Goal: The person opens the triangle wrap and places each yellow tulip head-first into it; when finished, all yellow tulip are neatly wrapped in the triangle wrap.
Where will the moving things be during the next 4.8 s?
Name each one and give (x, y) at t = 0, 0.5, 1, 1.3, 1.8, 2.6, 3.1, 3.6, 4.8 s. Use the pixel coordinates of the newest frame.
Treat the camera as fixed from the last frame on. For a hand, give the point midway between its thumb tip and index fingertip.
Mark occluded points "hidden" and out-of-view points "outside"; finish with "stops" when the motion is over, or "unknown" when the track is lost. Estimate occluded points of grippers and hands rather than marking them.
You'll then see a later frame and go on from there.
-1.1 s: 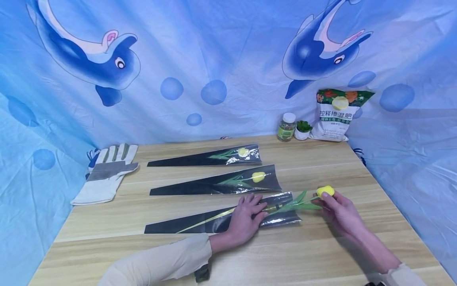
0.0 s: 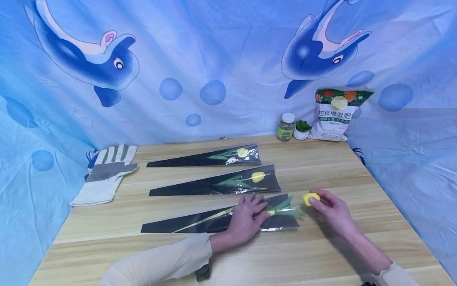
yellow tulip with green stem: (281, 209) (281, 208) (278, 210) (278, 209) (272, 209) (271, 208) (266, 209) (264, 208) (262, 208)
right hand: (309, 196) (308, 197) (305, 199) (305, 199) (301, 201) (301, 201) (299, 201) stops

